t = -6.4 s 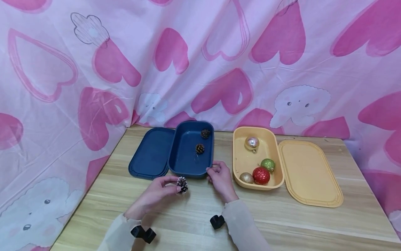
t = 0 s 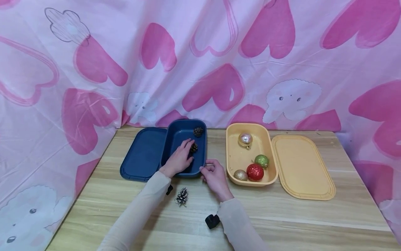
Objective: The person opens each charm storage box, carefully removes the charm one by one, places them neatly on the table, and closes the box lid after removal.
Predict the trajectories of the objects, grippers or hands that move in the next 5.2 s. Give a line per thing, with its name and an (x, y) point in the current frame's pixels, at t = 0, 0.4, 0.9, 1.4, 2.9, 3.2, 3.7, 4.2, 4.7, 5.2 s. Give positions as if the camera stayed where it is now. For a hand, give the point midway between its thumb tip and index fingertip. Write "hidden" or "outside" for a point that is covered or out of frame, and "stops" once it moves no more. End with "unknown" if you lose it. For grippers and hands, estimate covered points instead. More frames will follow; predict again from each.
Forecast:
golden brown pine cone: (194, 148) (195, 148) (193, 151) (192, 152) (186, 150) (182, 153) (173, 161) (167, 171) (164, 183) (165, 190)
left hand: (194, 150) (195, 150) (195, 152) (194, 153) (187, 151) (182, 153) (171, 160) (165, 172) (162, 184) (163, 192)

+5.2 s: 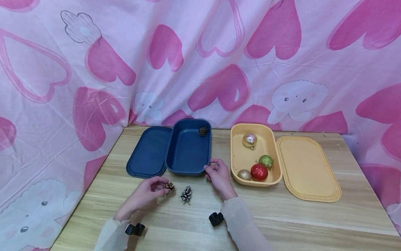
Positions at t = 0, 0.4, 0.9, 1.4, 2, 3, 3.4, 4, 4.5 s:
left hand: (168, 189) (169, 191) (168, 191) (169, 192) (170, 192) (162, 161) (167, 157) stops
right hand: (207, 165) (208, 165) (208, 164) (208, 165) (207, 164) (207, 165) (208, 164) (202, 150) (200, 141)

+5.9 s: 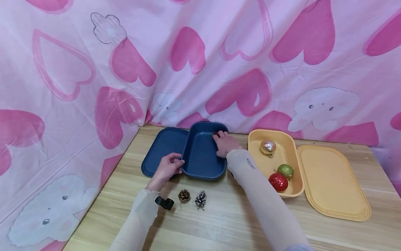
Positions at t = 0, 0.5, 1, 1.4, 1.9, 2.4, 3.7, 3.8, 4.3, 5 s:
dark brown pine cone: (216, 135) (212, 142) (209, 151) (209, 157) (209, 157) (209, 153) (220, 152) (222, 153) (226, 156) (230, 165)
right hand: (215, 143) (213, 145) (210, 156) (209, 160) (211, 159) (208, 156) (215, 152) (216, 152) (222, 155) (227, 165)

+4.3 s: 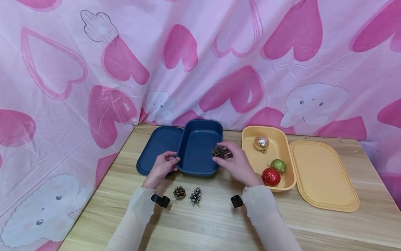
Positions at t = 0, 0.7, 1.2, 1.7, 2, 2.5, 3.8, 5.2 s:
dark brown pine cone: (219, 152) (223, 161) (222, 171) (222, 182) (220, 188) (221, 195) (220, 201) (219, 200)
right hand: (215, 152) (220, 161) (220, 171) (222, 182) (221, 188) (220, 196) (218, 200) (218, 199)

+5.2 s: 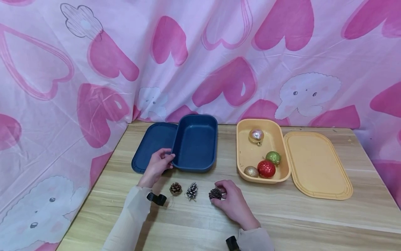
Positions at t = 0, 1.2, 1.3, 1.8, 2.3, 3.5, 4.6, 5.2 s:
green glitter ball ornament: (273, 159) (273, 159) (273, 159) (273, 159) (273, 158) (273, 156) (265, 155) (253, 169)
right hand: (213, 195) (254, 163) (262, 160) (278, 160) (277, 160) (276, 155) (269, 156) (257, 170)

